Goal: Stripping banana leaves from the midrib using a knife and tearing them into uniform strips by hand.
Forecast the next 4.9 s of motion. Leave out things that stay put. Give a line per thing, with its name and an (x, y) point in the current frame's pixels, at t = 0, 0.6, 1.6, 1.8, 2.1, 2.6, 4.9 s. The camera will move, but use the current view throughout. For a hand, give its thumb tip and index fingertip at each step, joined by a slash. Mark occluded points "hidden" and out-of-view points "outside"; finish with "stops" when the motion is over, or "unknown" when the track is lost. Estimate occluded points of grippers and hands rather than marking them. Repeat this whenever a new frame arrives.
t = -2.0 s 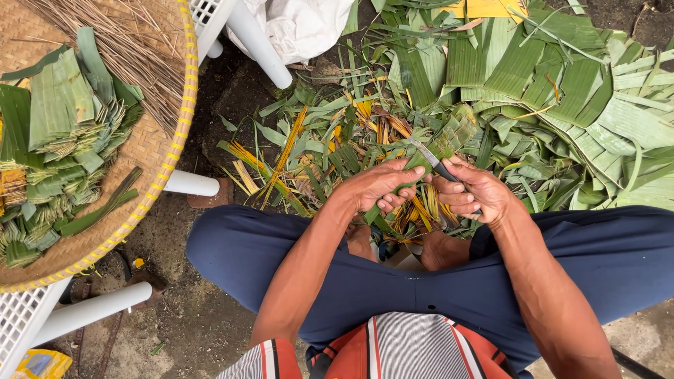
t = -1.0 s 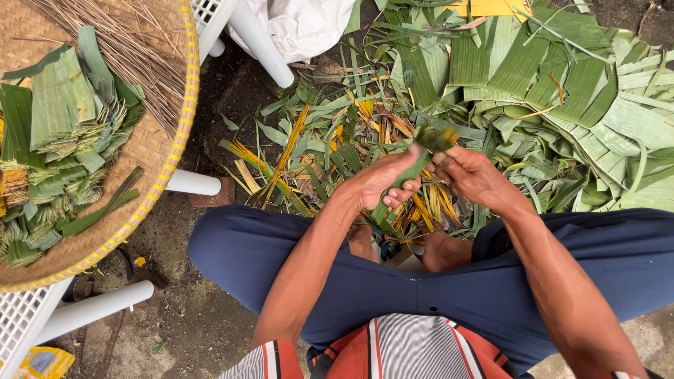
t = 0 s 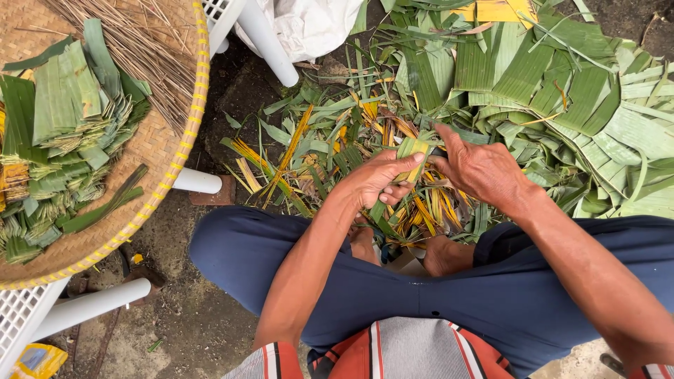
black-handled knife: (435, 151) (443, 149) (533, 105) (538, 101) (482, 98) (461, 154) hidden
small folded bundle of leaf strips: (409, 161) (414, 162) (400, 134) (380, 132) (393, 124) (436, 156) outside
left hand: (422, 154)/(411, 163) (429, 162)/(419, 169) (410, 144)/(400, 153) (399, 141)/(361, 119) (400, 132)/(409, 126) (449, 158)/(449, 179) outside
right hand: (441, 155)/(440, 119) (446, 153)/(460, 148) (531, 114)/(556, 126) (531, 112)/(561, 120) (499, 116)/(469, 104) (468, 145)/(431, 136) unknown

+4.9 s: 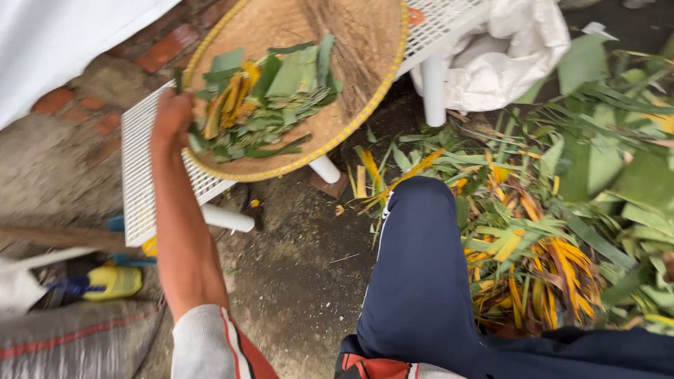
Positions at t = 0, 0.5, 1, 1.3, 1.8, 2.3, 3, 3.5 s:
black-handled knife: hidden outside outside (625, 227) (512, 231) stops
broad green banana leaf section: (637, 174) (637, 174) (637, 174) (637, 174) (637, 174) (637, 174) outside outside

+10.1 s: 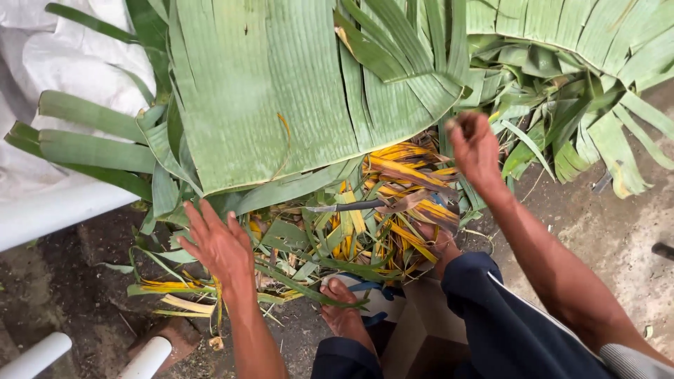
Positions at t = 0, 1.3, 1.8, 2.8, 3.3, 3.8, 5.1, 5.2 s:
pale split banana leaf piece: (500, 16) (409, 106) (291, 123) (328, 118) (303, 79) (307, 101) (302, 108) (301, 108)
left hand: (227, 214)/(201, 198) (369, 139)/(385, 137) (282, 164)/(281, 141) (334, 174)/(336, 147) (241, 146)/(250, 125) (276, 142)/(314, 128) (303, 161)/(284, 145) (317, 160)/(297, 143)
right hand: (445, 123)/(456, 117) (408, 155)/(395, 165) (383, 151)/(372, 158) (365, 153)/(359, 102) (349, 89)/(355, 70) (325, 134)/(316, 107) (336, 128)/(335, 125) (337, 129)/(335, 127)

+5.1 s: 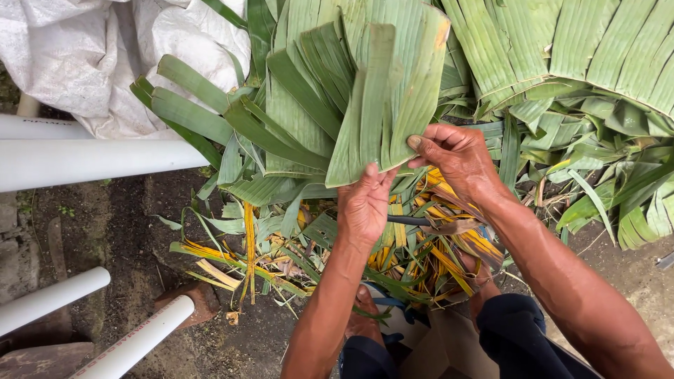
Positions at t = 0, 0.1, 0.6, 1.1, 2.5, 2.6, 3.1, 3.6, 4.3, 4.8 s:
pale split banana leaf piece: (381, 116) (380, 116) (393, 134) (392, 130) (388, 131) (385, 132) (395, 131) (404, 133) (398, 137) (405, 135)
left hand: (373, 165)/(359, 147) (387, 167)/(372, 147) (392, 171)/(390, 156) (391, 174)/(384, 157) (393, 177)/(382, 156) (390, 170)/(383, 154) (396, 171)/(381, 154) (404, 180)/(386, 158) stops
right hand: (414, 140)/(412, 138) (414, 142)/(412, 140) (410, 144)/(420, 124) (449, 104)/(464, 97) (584, 19)/(540, 75) (509, 68)/(460, 102) (422, 153)/(422, 150) (442, 114)/(442, 110) (469, 108)/(451, 121) (427, 155)/(429, 160)

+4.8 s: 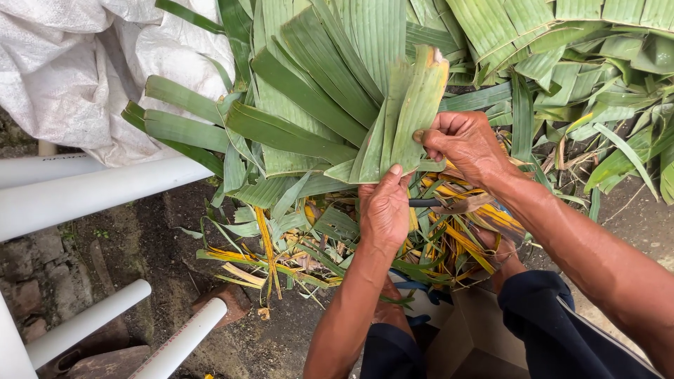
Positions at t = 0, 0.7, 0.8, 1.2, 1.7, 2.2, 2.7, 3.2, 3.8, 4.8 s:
pale split banana leaf piece: (398, 121) (395, 120) (396, 120) (397, 121) (399, 127) (385, 130) (375, 131) (389, 132) (391, 127) (396, 132)
narrow yellow-tipped leaf strip: hidden hidden hidden hidden hidden (422, 111) (441, 107) (438, 117) (454, 102) (459, 96)
left hand: (400, 165)/(381, 146) (396, 160)/(376, 145) (396, 160)/(376, 145) (396, 160)/(377, 144) (397, 164)/(378, 145) (388, 167)/(381, 155) (389, 166)/(377, 142) (398, 161)/(389, 147) (396, 158)/(395, 145) (413, 165)/(424, 143)
right hand: (423, 140)/(426, 144) (419, 141)/(423, 145) (419, 140)/(423, 145) (421, 142)/(425, 146) (414, 141)/(417, 135) (494, 57)/(463, 87) (448, 105)/(449, 102) (429, 120)/(432, 112) (408, 123)/(421, 134) (411, 109)/(429, 126)

